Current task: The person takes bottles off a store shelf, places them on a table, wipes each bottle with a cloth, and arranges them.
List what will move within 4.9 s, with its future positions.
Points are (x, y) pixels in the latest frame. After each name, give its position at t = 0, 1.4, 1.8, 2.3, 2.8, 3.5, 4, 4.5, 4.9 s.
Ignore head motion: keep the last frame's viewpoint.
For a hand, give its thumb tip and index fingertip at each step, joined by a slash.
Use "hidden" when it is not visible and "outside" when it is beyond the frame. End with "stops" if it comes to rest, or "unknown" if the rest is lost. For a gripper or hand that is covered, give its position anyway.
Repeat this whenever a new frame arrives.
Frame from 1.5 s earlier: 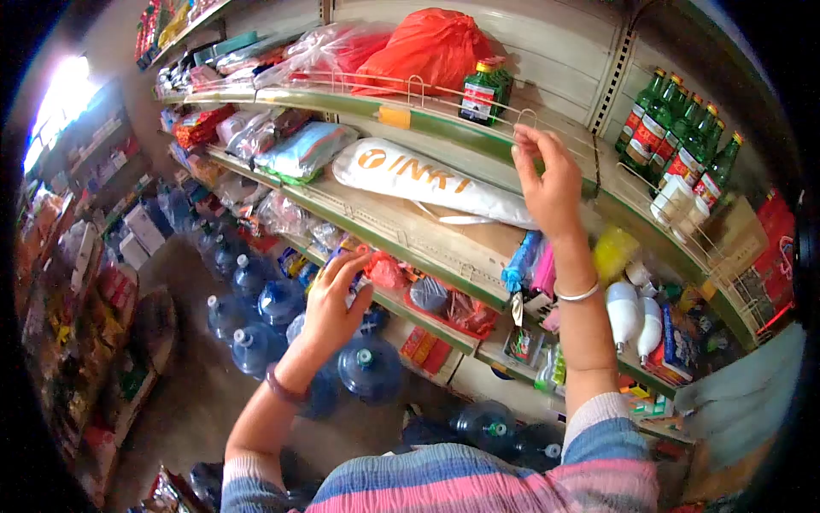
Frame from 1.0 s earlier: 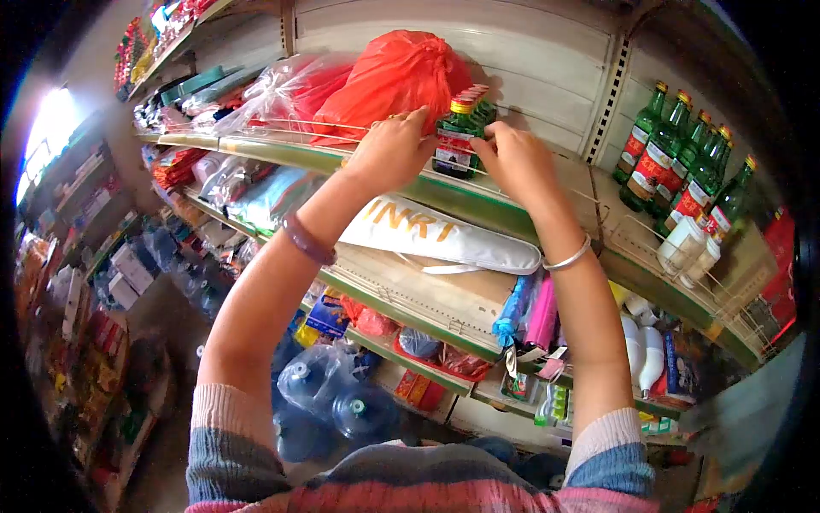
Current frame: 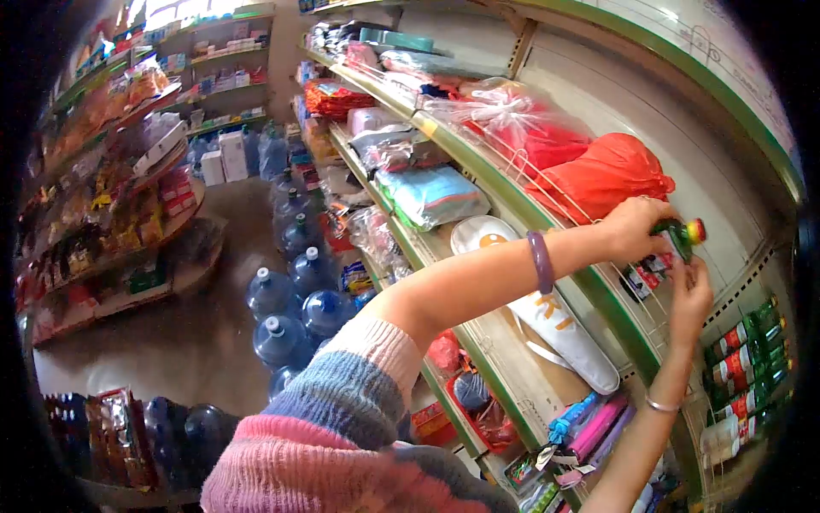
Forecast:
small green bottle with red label: (666, 241) outside hidden hidden hidden hidden hidden hidden hidden
left hand: (664, 250)/(675, 221) outside unknown
right hand: (678, 259)/(682, 255) outside unknown

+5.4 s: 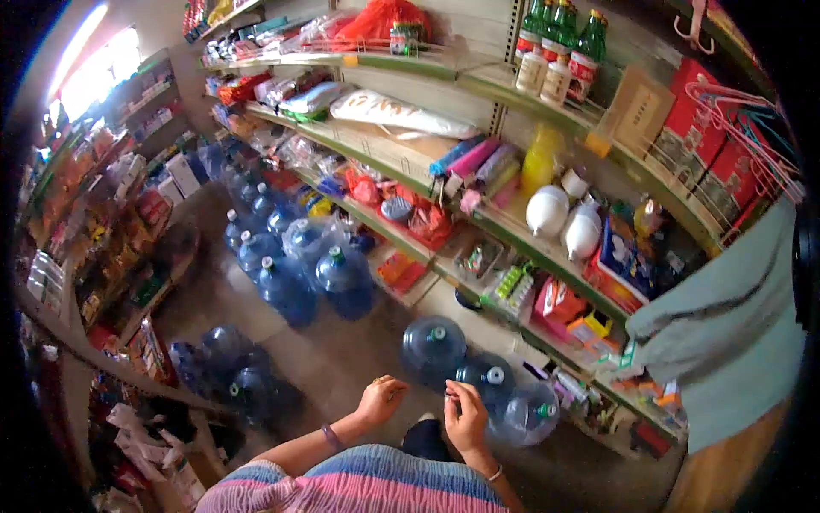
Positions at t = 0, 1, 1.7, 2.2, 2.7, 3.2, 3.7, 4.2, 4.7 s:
small green bottle with red label: (400, 40) (372, 25) (378, 24) (368, 55) (446, 270) outside outside hidden hidden
left hand: (401, 394)/(406, 388) (383, 32)/(378, 21) (384, 31)/(381, 21) (373, 85)/(384, 70) (448, 272)/(485, 287) outside unknown
right hand: (449, 399)/(449, 387) (397, 26)/(402, 20) (393, 33)/(404, 30) (384, 86)/(401, 79) (450, 296)/(468, 299) outside outside unknown

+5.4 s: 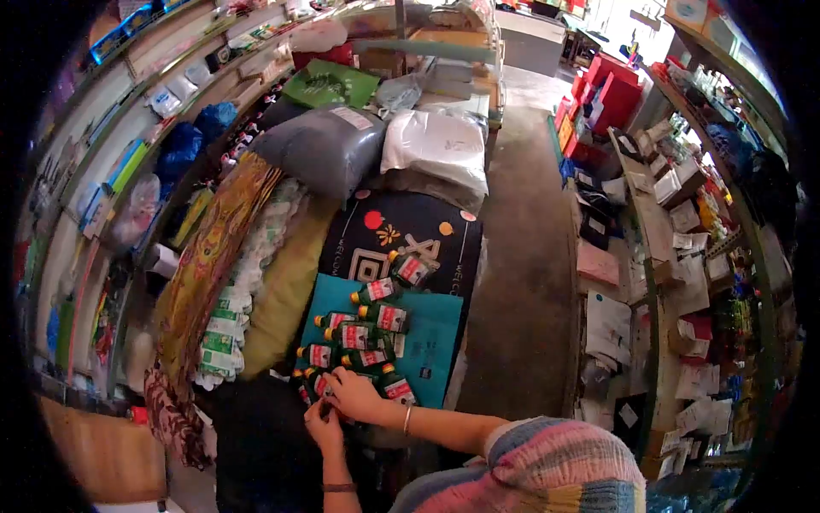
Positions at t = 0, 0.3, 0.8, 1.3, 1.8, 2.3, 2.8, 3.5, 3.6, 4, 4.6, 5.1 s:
left hand: (333, 409)/(320, 399) (338, 426)/(325, 418) outside outside unknown
right hand: (331, 395)/(328, 374) (341, 425)/(332, 412) outside outside unknown

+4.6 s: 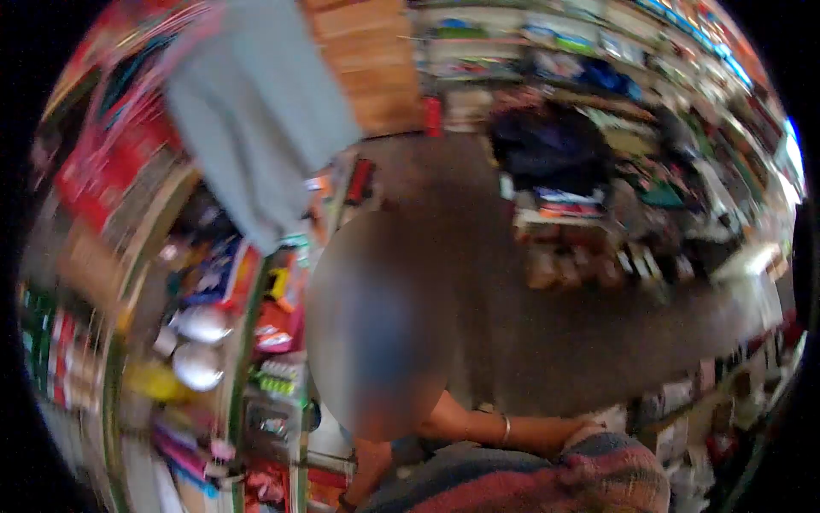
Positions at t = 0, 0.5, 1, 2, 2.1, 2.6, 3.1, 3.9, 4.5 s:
small green bottle with red label: hidden hidden (588, 189) (614, 145) (613, 145) (608, 149) hidden hidden hidden
left hand: (386, 416)/(376, 400) (551, 292)/(550, 286) (576, 179)/(583, 187) (608, 158)/(603, 154) (608, 157)/(602, 155) (609, 162)/(605, 161) (573, 218)/(566, 220) (431, 428)/(422, 430) unknown
right hand: (397, 424)/(388, 401) (553, 309)/(545, 301) (589, 199)/(586, 201) (612, 153)/(617, 152) (611, 153)/(616, 151) (609, 161)/(611, 153) (575, 172)/(569, 170) (419, 390)/(409, 396) (131, 505)/(126, 509)

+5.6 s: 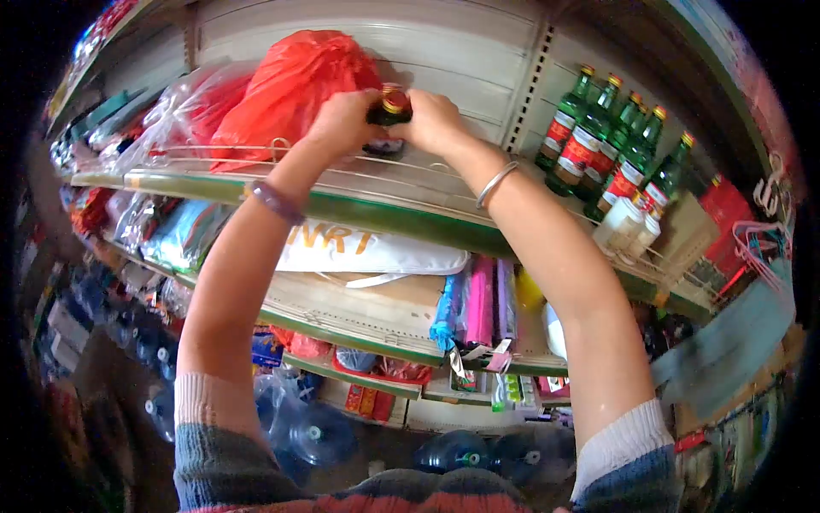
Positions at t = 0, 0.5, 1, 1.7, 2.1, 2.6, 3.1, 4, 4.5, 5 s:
small green bottle with red label: (389, 114) (488, 365) outside outside hidden hidden hidden hidden hidden hidden
left hand: (386, 132)/(378, 99) (505, 387)/(510, 336) outside unknown
right hand: (390, 131)/(403, 104) (514, 390)/(532, 357) outside unknown

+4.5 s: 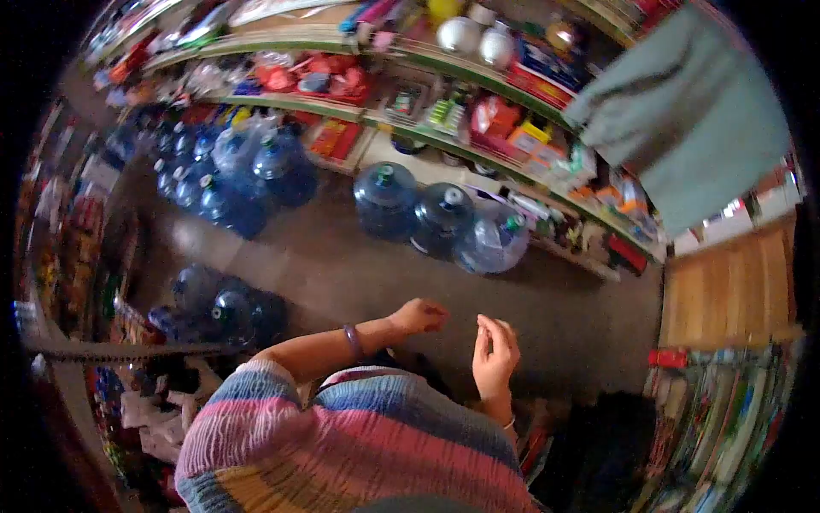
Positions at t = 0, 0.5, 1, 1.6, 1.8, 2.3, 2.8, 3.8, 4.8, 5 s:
small green bottle with red label: outside outside outside outside outside outside (361, 63) (575, 380) (629, 476) (628, 485)
left hand: (443, 320)/(445, 317) (348, 200)/(355, 198) (297, 37)/(299, 29) outside outside outside (351, 75)/(367, 69) (566, 394)/(580, 394) (619, 487)/(628, 484) (628, 492)/(624, 494)
right hand: (484, 328)/(485, 317) (389, 172)/(385, 166) outside outside outside outside (345, 58)/(365, 45) (575, 432)/(594, 438) (610, 490)/(614, 488) outside

